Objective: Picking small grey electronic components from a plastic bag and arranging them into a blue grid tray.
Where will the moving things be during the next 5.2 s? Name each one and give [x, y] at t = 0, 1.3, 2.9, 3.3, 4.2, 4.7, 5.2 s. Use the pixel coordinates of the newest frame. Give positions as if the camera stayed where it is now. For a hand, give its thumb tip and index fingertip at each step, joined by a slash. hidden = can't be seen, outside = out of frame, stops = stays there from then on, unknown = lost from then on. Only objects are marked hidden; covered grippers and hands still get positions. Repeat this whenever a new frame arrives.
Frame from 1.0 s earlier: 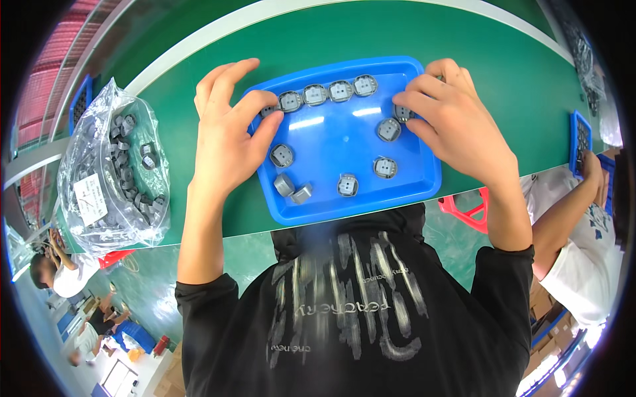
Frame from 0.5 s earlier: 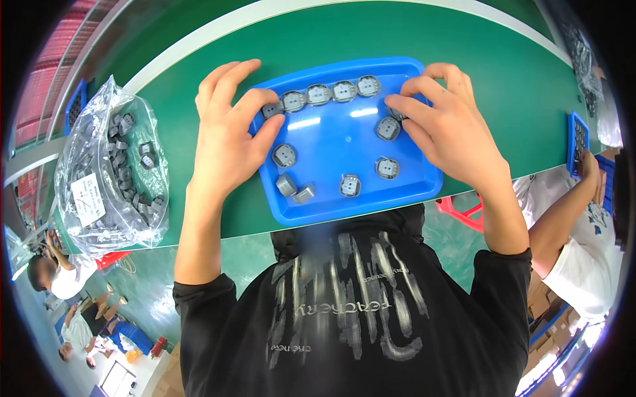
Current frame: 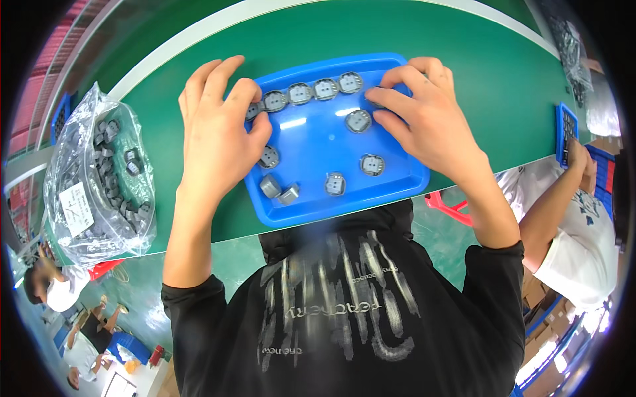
small grey component: [358, 121] [344, 130] [285, 121] stops
small grey component: [269, 186] [269, 186] [277, 171] [276, 160] [267, 148] stops
small grey component: [288, 195] [288, 195] [313, 164] [320, 150] [299, 138] stops
small grey component: [335, 184] [335, 184] [335, 184] [335, 184] [321, 185] [322, 169] [321, 164]
small grey component: [133, 168] [133, 168] [133, 168] [133, 168] [131, 169] [193, 169] [206, 165]
left hand: [254, 113]/[252, 100] [253, 134]/[254, 111] [276, 180]/[271, 166] [272, 171]/[274, 156] [144, 157]/[132, 152] [194, 171]/[178, 158] [215, 176]/[209, 164]
right hand: [390, 110]/[377, 95] [365, 141]/[351, 124] [323, 173]/[317, 155] [332, 163]/[330, 142] [333, 171]/[324, 156] [338, 178]/[328, 165] [344, 177]/[328, 164]

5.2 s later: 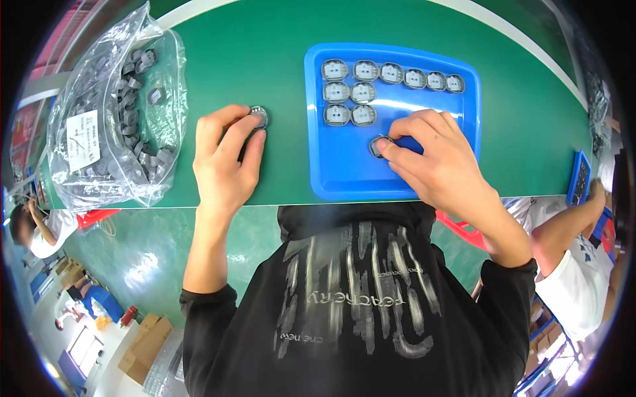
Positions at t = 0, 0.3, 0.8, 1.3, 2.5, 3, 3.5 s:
small grey component: [381, 146] [378, 150] [366, 147] [362, 136] [369, 137] stops
small grey component: [257, 117] [259, 118] [340, 148] [339, 136] stops
small grey component: [156, 96] [156, 96] [156, 96] [156, 96] hidden hidden [243, 116]
left hand: [256, 133]/[257, 118] [257, 136]/[258, 121] [328, 165]/[335, 155] [324, 151]/[329, 140] [180, 96]/[166, 81] [161, 105]/[157, 88] [229, 126]/[240, 104]
right hand: [396, 164]/[387, 147] [393, 161]/[383, 149] [382, 159]/[371, 147] [375, 154]/[367, 137] [349, 116]/[365, 73] [354, 114]/[375, 78] [438, 168]/[438, 139]

